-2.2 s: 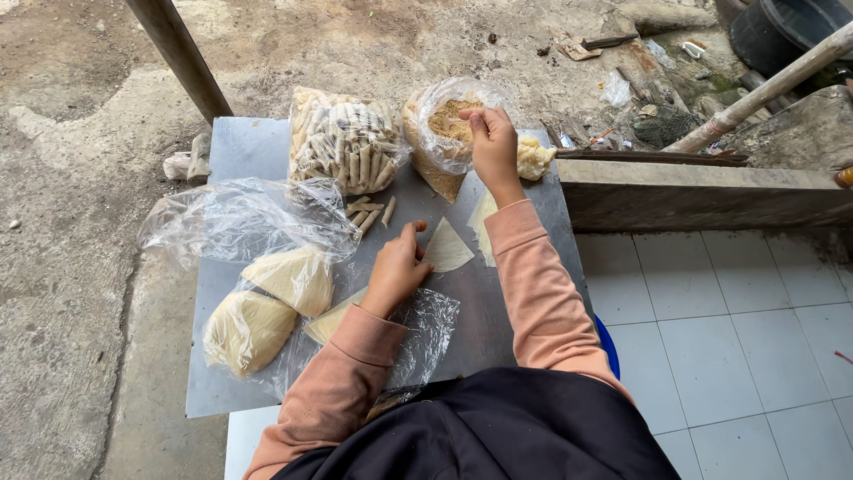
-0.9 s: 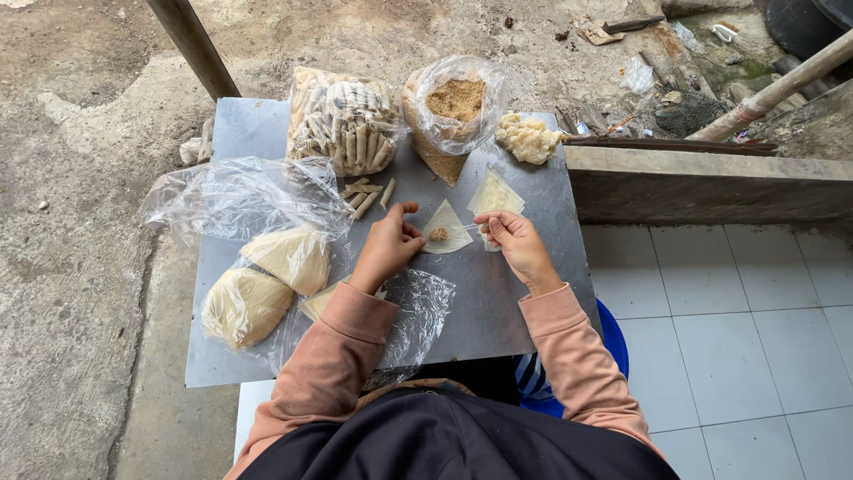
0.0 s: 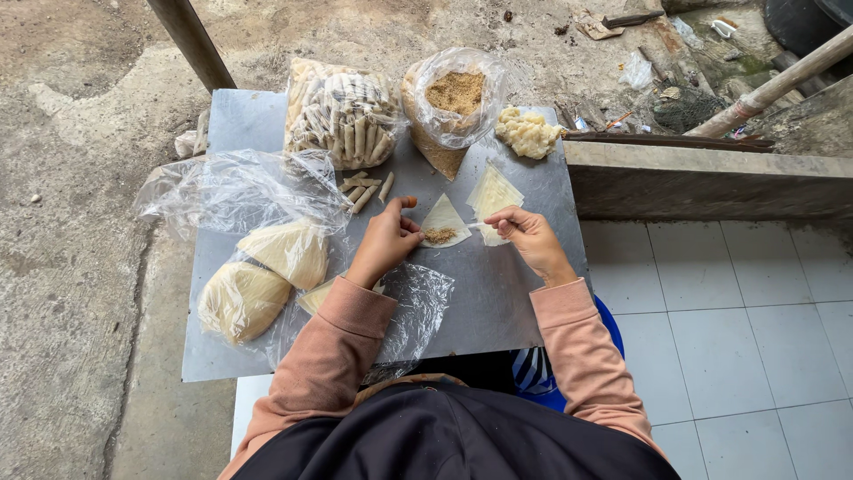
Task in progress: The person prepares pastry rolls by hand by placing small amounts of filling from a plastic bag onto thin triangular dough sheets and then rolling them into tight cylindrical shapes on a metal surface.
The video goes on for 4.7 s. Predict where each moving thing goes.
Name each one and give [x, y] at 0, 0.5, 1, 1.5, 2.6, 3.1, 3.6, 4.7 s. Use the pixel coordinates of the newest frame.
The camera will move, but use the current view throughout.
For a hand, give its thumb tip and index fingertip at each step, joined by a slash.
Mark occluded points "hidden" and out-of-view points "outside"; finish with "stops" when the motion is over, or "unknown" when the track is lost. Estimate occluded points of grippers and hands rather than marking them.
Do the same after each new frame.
small clear plastic spoon: [468, 227] [481, 99] [462, 99] stops
left hand: [419, 235]/[412, 202] [415, 227]/[418, 201] [436, 237]/[428, 202] [442, 231]/[435, 199] [444, 232]/[434, 200] [443, 232]/[433, 199] [430, 244]/[443, 208] [438, 220]/[435, 200]
right hand: [497, 223]/[488, 221] [535, 105]/[517, 100] [470, 222]/[477, 219] [467, 228]/[472, 228] [469, 229]/[475, 228] [458, 227]/[459, 224] [452, 236]/[445, 227] [445, 216]/[446, 216]

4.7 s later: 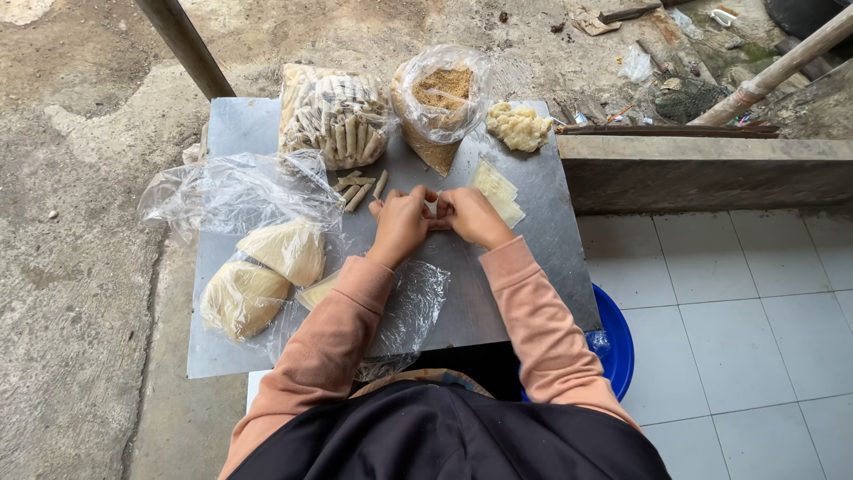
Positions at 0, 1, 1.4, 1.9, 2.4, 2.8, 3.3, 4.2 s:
triangular dough sheet: [432, 213] [439, 210] [439, 210] [437, 218] [436, 207] [443, 204] [372, 189] hidden
triangular dough sheet: hidden hidden hidden hidden hidden [489, 205] [493, 206] [438, 222]
left hand: [435, 218]/[431, 199] [431, 217]/[438, 203] [435, 213]/[433, 197] [431, 225]/[430, 206] [430, 188]/[412, 157] [447, 213]/[440, 183] [373, 197]/[365, 172] [425, 228]/[410, 201]
right hand: [442, 214]/[443, 214] [447, 218]/[446, 218] [445, 214]/[448, 210] [447, 223]/[449, 222] [437, 187]/[452, 180] [484, 190]/[491, 190] [504, 221]/[507, 222] [472, 131]/[490, 117]

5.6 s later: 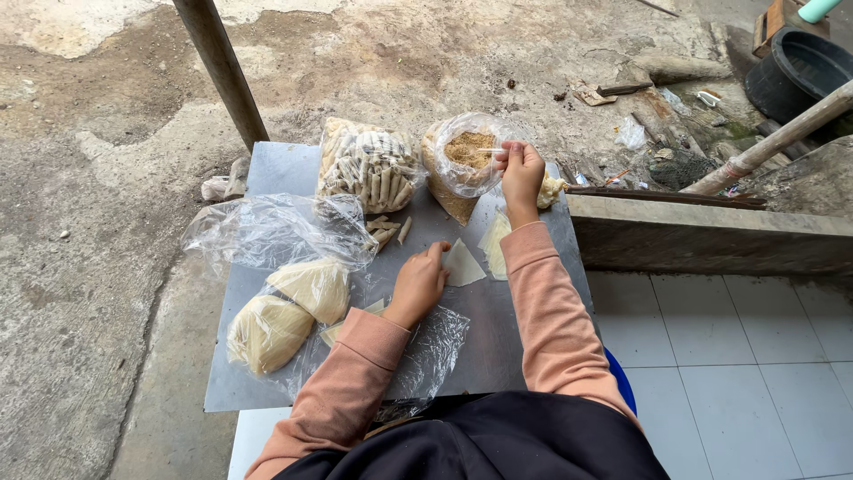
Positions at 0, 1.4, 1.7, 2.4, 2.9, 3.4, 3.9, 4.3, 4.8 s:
small clear plastic spoon: [490, 149] [479, 263] [489, 264] [485, 152] stops
right hand: [516, 143]/[501, 147] [508, 253]/[496, 257] [522, 256]/[509, 260] [512, 151]/[524, 140] [479, 274]/[485, 275] [482, 269]/[486, 269] [474, 275]/[482, 263] [480, 274]/[489, 270] [471, 270]/[469, 264]

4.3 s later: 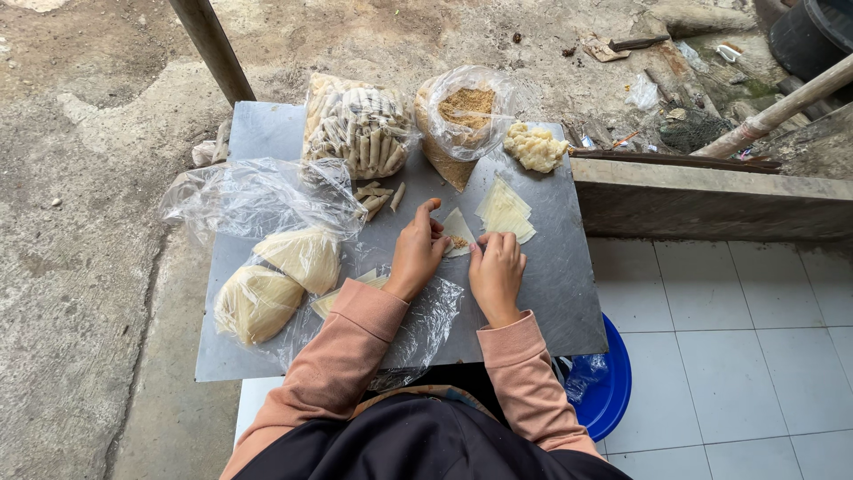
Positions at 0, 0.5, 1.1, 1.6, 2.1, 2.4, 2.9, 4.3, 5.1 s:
triangular dough sheet: [457, 235] [453, 231] [452, 228] [445, 220] [450, 220] [447, 218] [450, 221] [445, 209] hidden
triangular dough sheet: hidden hidden hidden hidden hidden hidden hidden [497, 208] [450, 218]
left hand: [445, 238]/[436, 201] [447, 238]/[437, 202] [443, 240]/[453, 222] [442, 229]/[438, 213] [444, 229]/[445, 215] [448, 224]/[440, 205] [440, 221]/[435, 204] [445, 207]/[443, 189] [429, 218]/[430, 210]
right hand: [473, 245]/[482, 241] [463, 241]/[461, 234] [454, 258]/[450, 242] [453, 232]/[457, 226] [455, 230]/[455, 228] [451, 228]/[459, 221] [454, 219]/[460, 216] [476, 241]/[492, 222] [443, 232]/[447, 229]

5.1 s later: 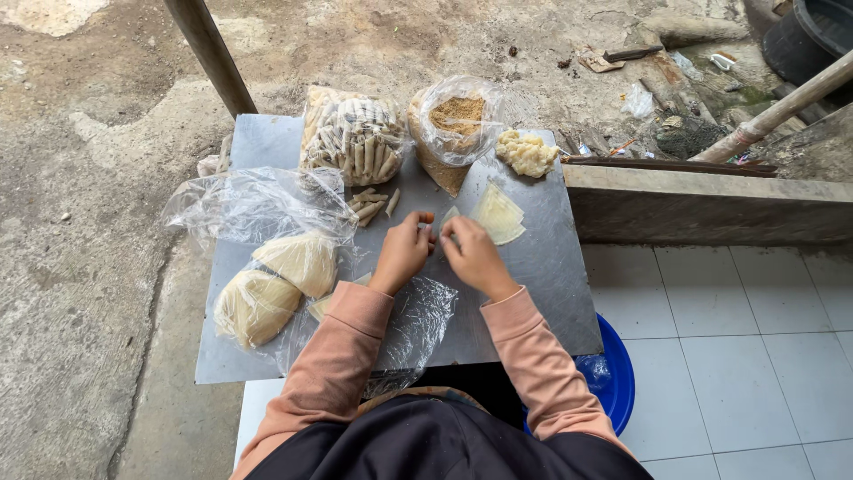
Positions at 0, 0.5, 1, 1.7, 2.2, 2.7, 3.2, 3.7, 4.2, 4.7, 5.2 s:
small clear plastic spoon: [467, 121] [467, 121] [462, 106] [492, 112] [499, 160] [471, 232] [485, 233] [467, 122] stops
left hand: [430, 224]/[431, 217] [442, 243]/[432, 218] [435, 240]/[429, 216] [435, 243]/[428, 216] [434, 243]/[428, 217] [435, 244]/[430, 217] [437, 243]/[430, 215] [441, 238]/[435, 210] [449, 239]/[440, 207] [450, 241]/[447, 214] [446, 249]/[449, 229]
right hand: [444, 238]/[447, 234] [489, 144]/[503, 138] [477, 105]/[472, 104] [515, 109]/[501, 110] [540, 162]/[528, 162] [500, 227]/[490, 227] [518, 229]/[507, 229] [496, 122]/[513, 102] [474, 242]/[482, 238] [461, 243]/[465, 231] [453, 251]/[448, 238]

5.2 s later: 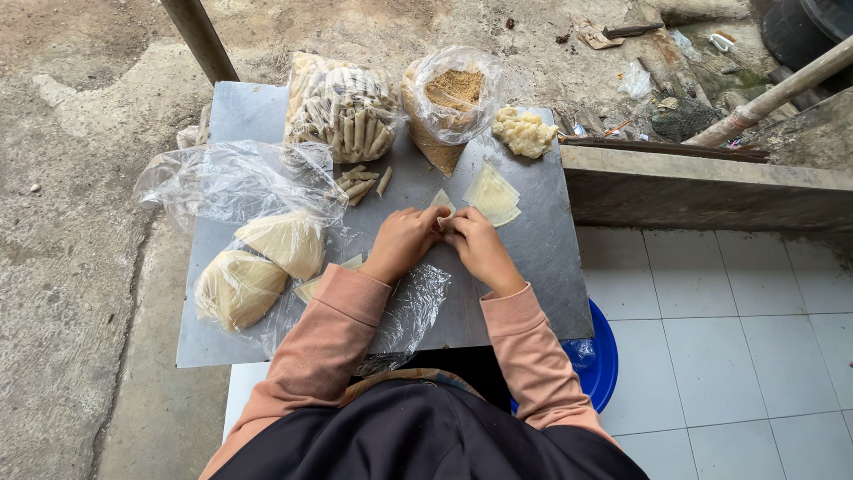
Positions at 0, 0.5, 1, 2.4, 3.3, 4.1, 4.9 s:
triangular dough sheet: [443, 212] [439, 210] [444, 209] [445, 201] [448, 187] hidden hidden
triangular dough sheet: hidden hidden hidden hidden hidden [499, 195] [451, 223]
left hand: [440, 235]/[444, 214] [437, 219]/[432, 204] [440, 223]/[445, 201] [436, 203]/[425, 180] [437, 189]/[443, 167] [461, 219]/[473, 193] [436, 211]/[427, 195]
right hand: [447, 237]/[442, 223] [443, 225]/[447, 218] [446, 223]/[449, 221] [451, 197]/[459, 197] [475, 198]/[452, 177] [500, 212]/[502, 211] [462, 175]/[466, 169]

